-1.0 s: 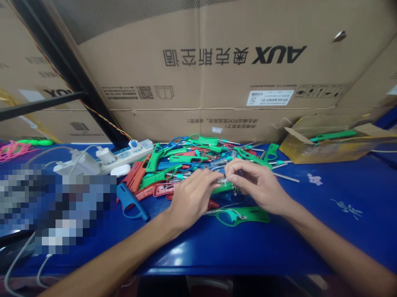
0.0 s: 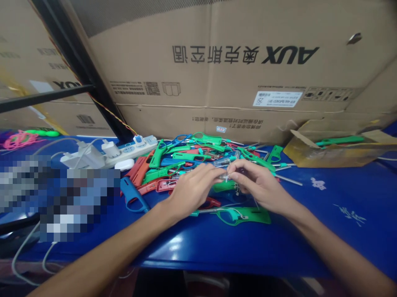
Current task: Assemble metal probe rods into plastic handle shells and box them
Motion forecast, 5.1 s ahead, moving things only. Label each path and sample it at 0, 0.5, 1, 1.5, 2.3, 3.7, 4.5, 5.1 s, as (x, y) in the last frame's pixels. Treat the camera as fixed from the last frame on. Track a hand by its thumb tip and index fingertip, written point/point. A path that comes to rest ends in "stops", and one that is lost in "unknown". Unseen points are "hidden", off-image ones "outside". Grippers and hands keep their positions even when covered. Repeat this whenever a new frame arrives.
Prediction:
small clear cartridge with white tip: (228, 177) (226, 178) (226, 178) (226, 177) (232, 171) (258, 211) (245, 209) (243, 214)
green handle shell half, open side: (246, 215) (246, 215) (246, 215) (246, 215) (246, 215) (250, 221) (239, 221) (239, 226)
metal probe rod with teal fittings: (208, 211) (208, 211) (208, 211) (208, 211) (208, 211) (219, 210) (222, 215) (220, 221)
left hand: (220, 179)/(225, 175) (215, 178)/(224, 174) (218, 181)/(225, 176) (218, 181)/(225, 175) (225, 184)/(233, 161) (216, 211)/(211, 216) (225, 212)/(221, 204) (228, 209)/(226, 210)
right hand: (231, 175)/(229, 178) (231, 178)/(228, 180) (230, 176)/(227, 179) (229, 176)/(225, 177) (229, 177)/(223, 159) (259, 223)/(260, 214) (247, 220)/(248, 212) (244, 223)/(244, 217)

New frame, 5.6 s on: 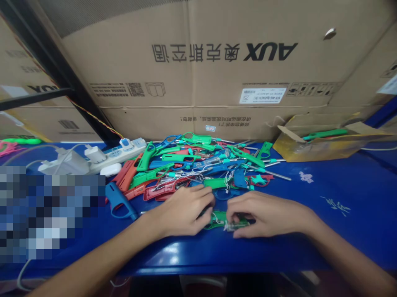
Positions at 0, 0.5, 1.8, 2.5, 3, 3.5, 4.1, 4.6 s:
small clear cartridge with white tip: (234, 226) (235, 224) (233, 203) (232, 203) (232, 203) (229, 201) (231, 200) (231, 203)
left hand: (211, 209)/(211, 209) (206, 207)/(209, 208) (219, 204)/(221, 202) (219, 204)/(222, 203) (217, 201)/(221, 204) (215, 197)/(216, 203) (215, 197)/(216, 199) (216, 201)/(218, 203)
right hand: (236, 239)/(235, 229) (236, 237)/(234, 229) (232, 211)/(236, 208) (231, 212)/(233, 208) (230, 212)/(231, 207) (226, 209)/(227, 210) (227, 206)/(223, 202) (228, 210)/(229, 211)

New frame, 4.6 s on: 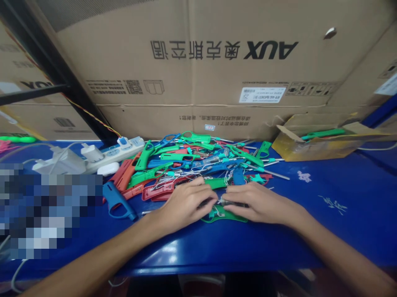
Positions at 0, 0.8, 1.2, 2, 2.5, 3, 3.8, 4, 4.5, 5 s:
metal probe rod with teal fittings: (210, 213) (206, 209) (206, 211) (208, 207) (210, 207) (211, 206) (212, 203) (214, 203) (206, 202) (208, 202)
left hand: (216, 200)/(217, 202) (207, 205)/(212, 207) (210, 230)/(211, 213) (211, 225)/(207, 206) (212, 224)/(211, 210) (214, 222)/(211, 209) (213, 219)/(212, 204) (215, 218)/(214, 203) (204, 208)/(202, 202) (204, 206)/(203, 206)
right hand: (227, 209)/(228, 210) (229, 211)/(227, 203) (230, 216)/(229, 209) (231, 215)/(230, 206) (232, 214)/(229, 207) (235, 211)/(230, 210) (232, 210)/(223, 210) (234, 206)/(224, 209) (232, 206)/(220, 200) (228, 209)/(219, 204)

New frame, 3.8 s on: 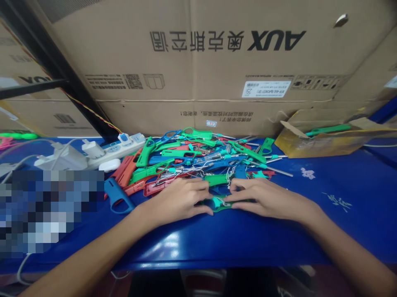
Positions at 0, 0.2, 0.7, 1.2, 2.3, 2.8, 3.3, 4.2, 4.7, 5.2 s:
small clear cartridge with white tip: (238, 200) hidden hidden hidden hidden hidden (251, 200) (251, 200) hidden hidden
green handle shell half, open side: (226, 205) (227, 202) (229, 202) (227, 202) (231, 205) (234, 205) (243, 203) stops
green handle shell cover half: hidden hidden hidden hidden hidden hidden hidden (241, 168) (240, 189) (240, 200)
left hand: (215, 215)/(213, 201) (217, 214)/(215, 199) (205, 205)/(203, 199) (206, 202)/(204, 202) (211, 203)/(219, 200) (213, 206)/(222, 203) (212, 205)/(221, 203) (212, 186)/(214, 174) (216, 199)/(210, 192) (215, 205)/(213, 199)
right hand: (234, 206)/(225, 206) (236, 202)/(226, 205) (234, 202)/(221, 197) (229, 205)/(220, 200) (227, 206)/(226, 201) (228, 201)/(231, 204) (245, 163)/(244, 168) (256, 176)/(249, 165) (257, 199)/(247, 187) (253, 211)/(249, 200)

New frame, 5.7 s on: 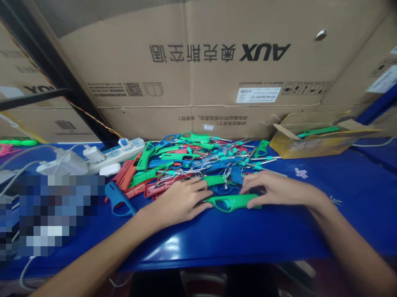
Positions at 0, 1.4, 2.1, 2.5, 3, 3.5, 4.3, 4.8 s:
green handle shell half, open side: (237, 205) (237, 205) (227, 191) (206, 166) (213, 175) (220, 162) (222, 166) (219, 171)
metal probe rod with teal fittings: hidden hidden hidden hidden (152, 172) hidden hidden (164, 166)
green handle shell cover half: (234, 200) (235, 200) (227, 188) (207, 163) (213, 172) (221, 159) (222, 164) (219, 169)
left hand: (213, 206)/(213, 197) (213, 201)/(206, 200) (203, 186)/(201, 186) (190, 167)/(191, 164) (201, 177)/(202, 168) (207, 164)/(207, 150) (198, 164)/(199, 159) (205, 172)/(205, 166)
right hand: (248, 209)/(241, 201) (248, 210)/(244, 201) (237, 196)/(238, 191) (212, 165)/(219, 161) (217, 175)/(225, 175) (219, 167)/(232, 164) (221, 169)/(236, 168) (217, 175)/(233, 172)

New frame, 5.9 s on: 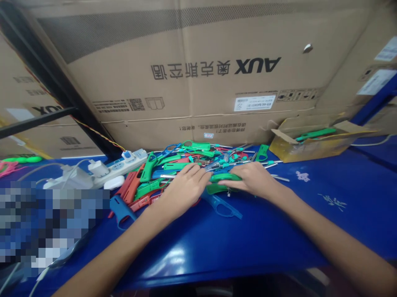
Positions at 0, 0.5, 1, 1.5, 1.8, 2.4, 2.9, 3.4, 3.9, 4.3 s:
green handle shell half, open side: (226, 179) (226, 178) (226, 176) (225, 178) (225, 177) (226, 181) (225, 180) (219, 172) (211, 169) (210, 171)
metal probe rod with teal fittings: (168, 176) (159, 187) (159, 191) (156, 190) (155, 189) (159, 189) (156, 190) (153, 192) (148, 190) (146, 191)
green handle shell cover half: (226, 177) (226, 183) (226, 173) (225, 175) (225, 175) (226, 178) (225, 177) (219, 170) (211, 166) (210, 168)
tiny metal screw: hidden hidden hidden hidden hidden (317, 188) (260, 139) (230, 160) (227, 162) (225, 166)
left hand: (210, 181)/(210, 175) (209, 186)/(223, 174) (215, 184)/(217, 168) (217, 187)/(216, 171) (217, 186)/(216, 169) (218, 188)/(218, 172) (218, 188)/(217, 171) (209, 181)/(216, 166) (205, 176)/(206, 161) (206, 177)/(205, 165)
right hand: (221, 183)/(237, 182) (218, 186)/(229, 180) (292, 168)/(307, 171) (319, 188)/(321, 185) (328, 194)/(321, 193) (319, 186)/(325, 186) (262, 138)/(266, 139) (233, 161)/(230, 162) (233, 163)/(228, 164) (230, 167)/(225, 168)

